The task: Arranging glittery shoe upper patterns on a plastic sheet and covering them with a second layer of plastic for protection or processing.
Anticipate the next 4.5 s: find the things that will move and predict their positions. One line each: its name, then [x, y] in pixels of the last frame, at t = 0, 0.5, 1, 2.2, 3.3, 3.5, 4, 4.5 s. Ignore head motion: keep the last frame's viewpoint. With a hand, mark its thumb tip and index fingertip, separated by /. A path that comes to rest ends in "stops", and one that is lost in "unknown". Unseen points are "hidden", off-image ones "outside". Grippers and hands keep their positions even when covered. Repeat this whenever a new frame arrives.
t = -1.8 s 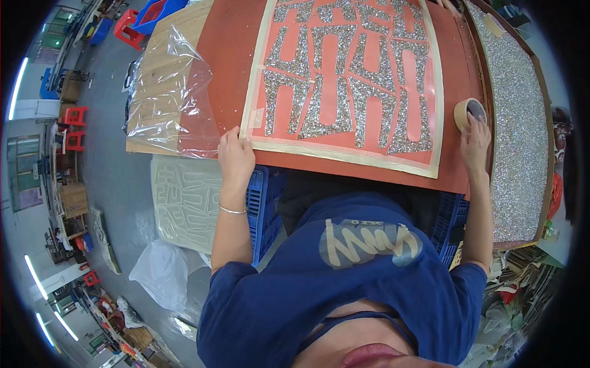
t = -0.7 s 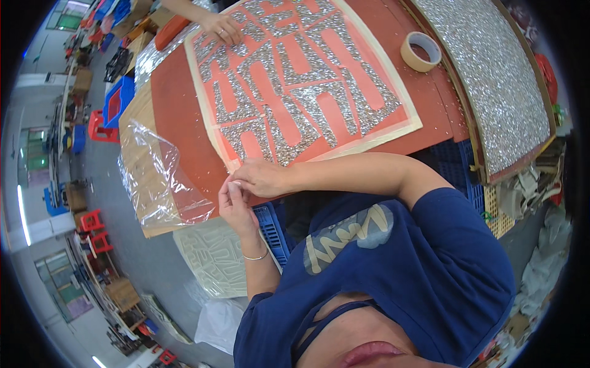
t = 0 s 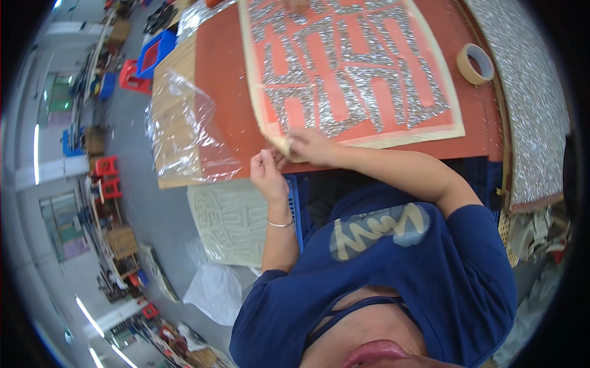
pink cut-out stencil with taped border: [339, 60] [332, 67] [336, 48] [334, 62] [334, 57] [340, 55] [336, 56] [348, 40]
long pink cut-out strip: [327, 78] [327, 78] hidden [319, 75] [461, 20] stops
left hand: [262, 153]/[270, 153] [258, 153]/[268, 147] [265, 161]/[263, 164] [323, 141]/[320, 123] [376, 145]/[375, 128] [376, 151]/[375, 133] [379, 160]/[377, 135] [366, 125]/[364, 124]
right hand: [289, 143]/[286, 144] [286, 164]/[292, 142] [346, 58]/[346, 56] [335, 125]/[339, 121] [380, 131]/[384, 121] [407, 5]/[410, 5] [397, 116]/[394, 111] [394, 100]/[398, 96]

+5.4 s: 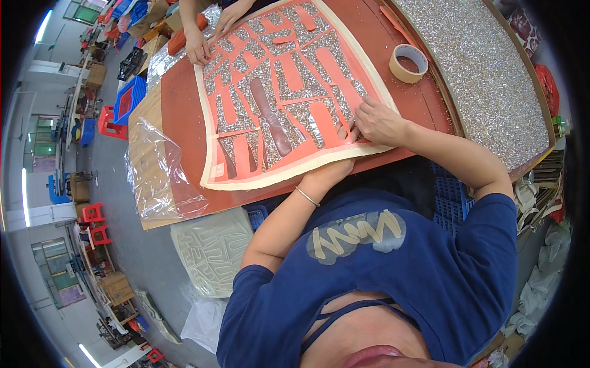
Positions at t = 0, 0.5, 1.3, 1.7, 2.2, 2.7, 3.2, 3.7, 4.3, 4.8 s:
pink cut-out stencil with taped border: [279, 92] [278, 89] [288, 51] [273, 90] [273, 93] [270, 94] [267, 94] [263, 87] [271, 81] [270, 80]
long pink cut-out strip: [339, 81] outside [383, 11] [387, 23] stops
left hand: [356, 147]/[357, 129] [351, 151]/[356, 134] [356, 154]/[358, 133] [304, 145]/[296, 129] [296, 142]/[283, 127] [299, 127]/[287, 109] [295, 121]/[281, 104] [271, 95]/[265, 84] [279, 82]/[272, 81] [288, 71]/[290, 77]
right hand: [363, 124]/[365, 118] outside [392, 5]/outside [365, 130]/[377, 129] [295, 100]/[294, 99] [290, 100]/[290, 96] [287, 40]/[287, 38] [273, 89]/[264, 80] [297, 80]/[295, 68] [307, 97]/[296, 84]

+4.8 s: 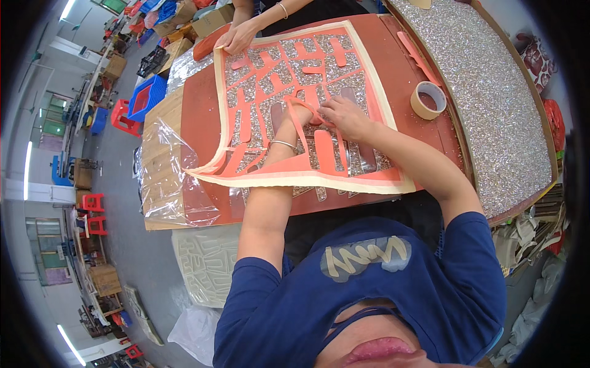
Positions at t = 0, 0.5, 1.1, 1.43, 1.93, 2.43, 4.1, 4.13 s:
pink cut-out stencil with taped border: [295, 103] [293, 96] [305, 108] [303, 106] [300, 61] [416, 37] [313, 112] [312, 109]
left hand: [313, 97]/[314, 102] [326, 101]/[322, 99] [355, 114]/[339, 90] [365, 122]/[345, 93] [357, 115]/[346, 97] [354, 105]/[346, 98] [323, 99]/[329, 85] [323, 99]/[330, 85]
right hand: [330, 124]/[320, 110] [317, 64]/[319, 59] [396, 212]/[387, 181] [421, 111]/[403, 106] outside [519, 53]/[506, 34] [357, 61]/[360, 58] [359, 62]/[363, 58]

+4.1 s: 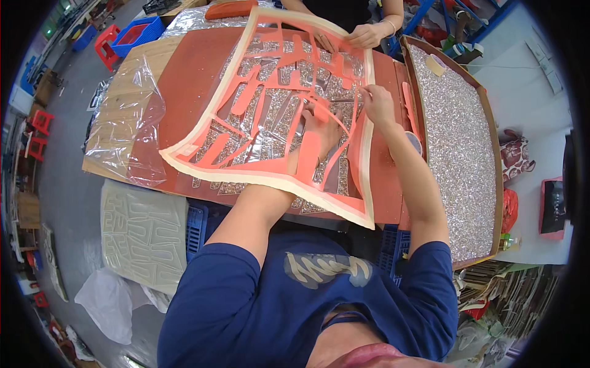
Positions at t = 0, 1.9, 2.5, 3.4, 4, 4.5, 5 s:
pink cut-out stencil with taped border: [290, 110] [490, 162] [447, 172] stops
left hand: [308, 106]/[321, 96] [342, 117]/[337, 105] [341, 108]/[334, 96] [280, 211]/[282, 200] [282, 205]/[282, 188] [283, 206]/[286, 192] [286, 209]/[286, 192]
right hand: [360, 88]/[364, 87] [527, 245]/[526, 242] [359, 215]/[361, 204] [357, 208]/[364, 201] [429, 248]/[430, 244] [363, 212]/[361, 207] [324, 200]/[320, 191]

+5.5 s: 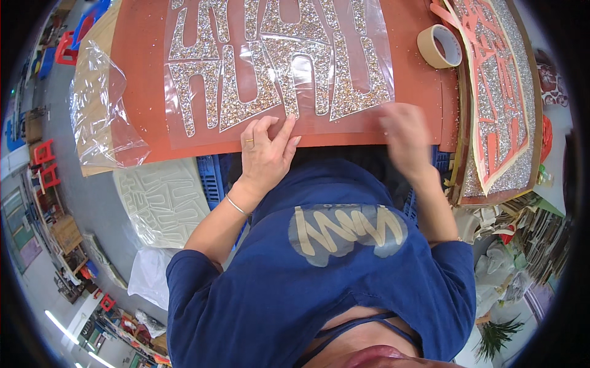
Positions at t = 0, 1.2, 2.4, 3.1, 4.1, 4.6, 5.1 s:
left hand: [294, 139]/[292, 119] [297, 136]/[292, 116] [297, 135]/[275, 111] [299, 136]/[283, 125] [202, 141]/[181, 132] [204, 140]/[195, 127] [207, 144]/[179, 134]
right hand: [390, 123]/[383, 108] [332, 117]/[327, 108] [476, 172]/[477, 172] [307, 122]/[299, 115] [384, 124]/[384, 119] [475, 176]/[476, 174] [235, 126]/[230, 123]

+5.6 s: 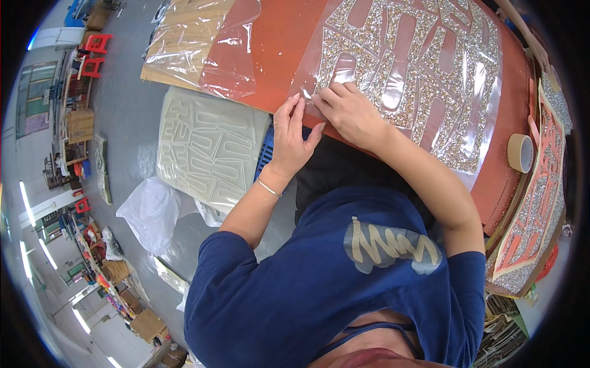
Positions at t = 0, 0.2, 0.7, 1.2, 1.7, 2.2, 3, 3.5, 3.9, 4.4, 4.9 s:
left hand: [318, 123]/[303, 99] [321, 125]/[305, 98] [316, 124]/[316, 101] [324, 128]/[317, 96] [334, 137]/[319, 102] [262, 99]/[258, 86] [340, 124]/[337, 107] [342, 138]/[343, 115] [339, 134]/[340, 114] [355, 158]/[349, 119] [353, 163]/[356, 116]
right hand: [327, 116]/[321, 105] [336, 117]/[324, 103] [501, 243]/[502, 242] [499, 252]/[502, 251] [354, 110]/[352, 102] [348, 120]/[349, 110] [498, 256]/[497, 253] [501, 225]/[502, 221] [354, 126]/[356, 120] [432, 152]/[433, 144] [487, 264]/[489, 261]

